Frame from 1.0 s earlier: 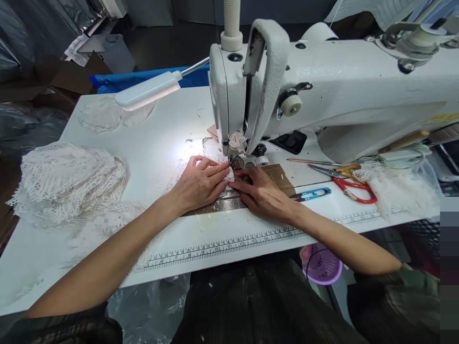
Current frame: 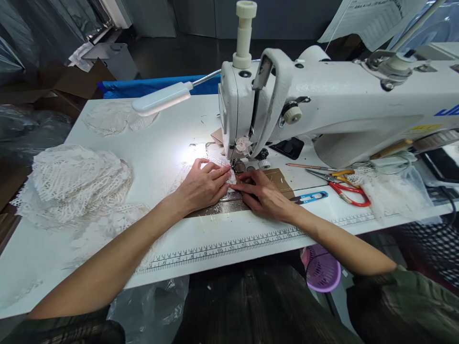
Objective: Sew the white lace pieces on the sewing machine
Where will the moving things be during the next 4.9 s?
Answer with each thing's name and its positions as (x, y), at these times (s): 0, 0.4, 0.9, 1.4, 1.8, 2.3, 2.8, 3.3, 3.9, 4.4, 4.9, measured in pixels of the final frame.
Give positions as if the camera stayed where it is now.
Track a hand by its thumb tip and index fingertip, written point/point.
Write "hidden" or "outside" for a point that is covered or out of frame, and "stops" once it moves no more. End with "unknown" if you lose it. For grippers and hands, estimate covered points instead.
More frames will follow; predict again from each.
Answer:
left hand: (228, 185)/(235, 178) (229, 187)/(233, 178) (230, 186)/(233, 176) (229, 184)/(233, 177) (230, 179)/(232, 171) (228, 174)/(225, 166) (225, 169)/(226, 172) (229, 182)/(231, 184) (230, 182)/(230, 185) (230, 185)/(232, 184) (228, 181)/(231, 183)
right hand: (244, 194)/(227, 188) (242, 196)/(227, 191) (242, 195)/(228, 191) (244, 194)/(228, 189) (242, 191)/(228, 179) (255, 178)/(246, 171) (246, 186)/(236, 179) (245, 191)/(232, 185) (259, 175)/(247, 174) (310, 198)/(298, 189) (310, 201)/(302, 185)

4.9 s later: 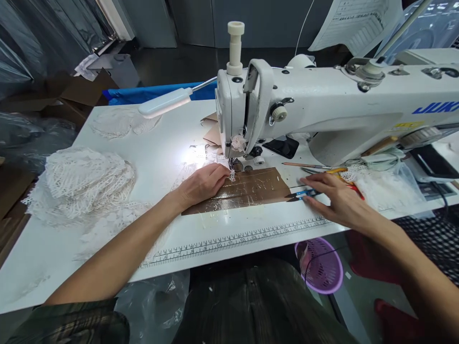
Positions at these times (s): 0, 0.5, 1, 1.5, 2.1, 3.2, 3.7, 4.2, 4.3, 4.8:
blue thread snips: (304, 193) (266, 187) (236, 171) (234, 169) (289, 173) stops
left hand: (226, 179)/(229, 180) (231, 173)/(225, 164) (228, 170)/(222, 161) (226, 170)/(221, 159) (226, 183)/(228, 181) stops
right hand: (305, 196)/(298, 182) (264, 191)/(263, 186) (234, 171)/(239, 173) (230, 168)/(235, 171) (247, 177)/(241, 178) (245, 178)/(233, 175) (245, 176)/(235, 175) (246, 177)/(236, 176) (246, 177)/(235, 176) (243, 186)/(231, 180)

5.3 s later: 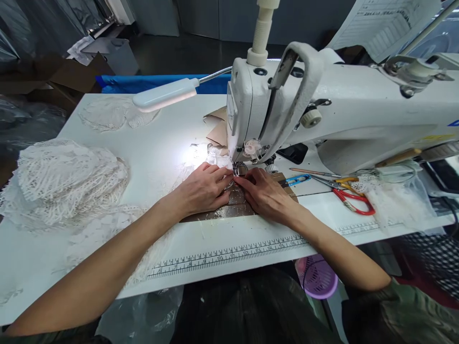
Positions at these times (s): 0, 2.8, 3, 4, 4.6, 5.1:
white lace piece: hidden (184, 230) (170, 223) (208, 221) (227, 206) (231, 204)
left hand: (231, 191)/(233, 183) (125, 241)/(131, 216) (124, 261)/(128, 234) (206, 232)/(208, 219) (234, 191)/(230, 190) (240, 189)/(227, 171)
right hand: (247, 189)/(234, 183) (240, 256)/(223, 231) (194, 233)/(177, 220) (198, 197)/(190, 209) (238, 196)/(232, 188) (239, 191)/(235, 181)

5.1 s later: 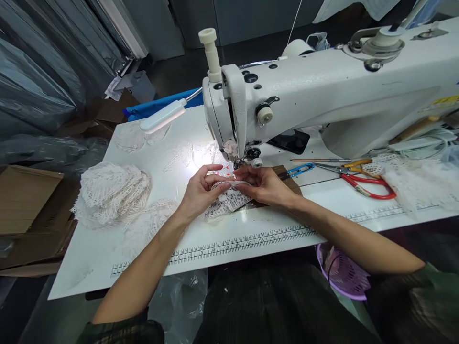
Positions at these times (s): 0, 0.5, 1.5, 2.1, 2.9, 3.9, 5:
white lace piece: (227, 199) (236, 206) (233, 212) (235, 211) (236, 222) (213, 241) (226, 214)
left hand: (234, 185)/(224, 170) (239, 200)/(233, 173) (238, 204)/(233, 180) (237, 203)/(235, 182) (250, 229)/(237, 211) (198, 258)/(194, 270) (227, 197)/(225, 199)
right hand: (234, 187)/(232, 178) (238, 197)/(234, 200) (237, 200)/(239, 203) (246, 198)/(249, 198) (240, 201)/(245, 205) (244, 231)/(247, 248) (232, 203)/(233, 206)

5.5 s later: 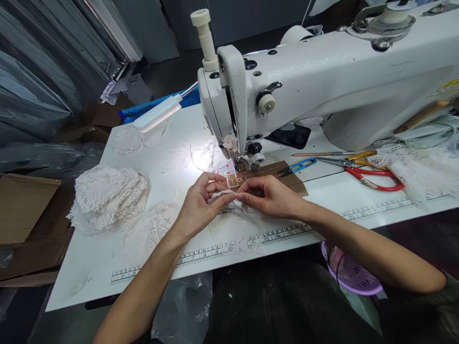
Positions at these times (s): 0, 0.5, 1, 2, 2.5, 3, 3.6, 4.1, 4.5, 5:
white lace piece: (234, 209) (235, 206) (235, 206) (234, 221) (241, 224) (229, 207) (227, 210) (238, 218) (232, 221) (223, 224)
left hand: (238, 196)/(226, 183) (237, 199)/(227, 186) (237, 198)/(229, 187) (247, 221)/(237, 198) (228, 204)/(220, 187) (239, 213)/(228, 193) (239, 214)/(229, 196) (231, 215)/(237, 220) (231, 219)/(232, 223) (231, 216)/(225, 203)
right hand: (235, 198)/(240, 204) (238, 191)/(247, 198) (236, 194)/(245, 201) (240, 207)/(243, 213) (237, 204)/(247, 213) (253, 208)/(245, 203) (238, 210)/(244, 213) (241, 201)/(246, 206) (235, 202)/(242, 206) (241, 199)/(243, 204)

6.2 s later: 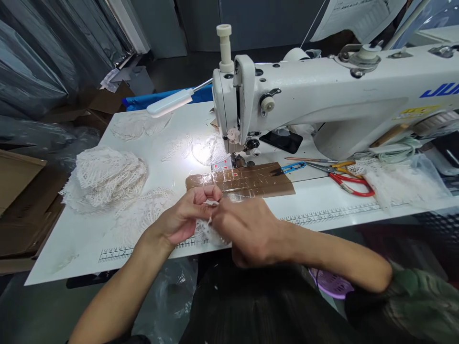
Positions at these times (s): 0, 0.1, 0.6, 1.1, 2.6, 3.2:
white lace piece: (208, 226) (210, 224) (223, 207) (226, 207) (230, 208) (231, 207)
left hand: (223, 214)/(213, 205) (217, 212)/(203, 205) (234, 187)/(228, 182) (229, 184)/(227, 186) (237, 196)/(227, 180) (233, 194)/(225, 178)
right hand: (235, 220)/(225, 222) (250, 206)/(242, 207) (232, 198)/(229, 190) (227, 191)/(235, 198) (237, 190)/(237, 196) (247, 177)/(244, 187)

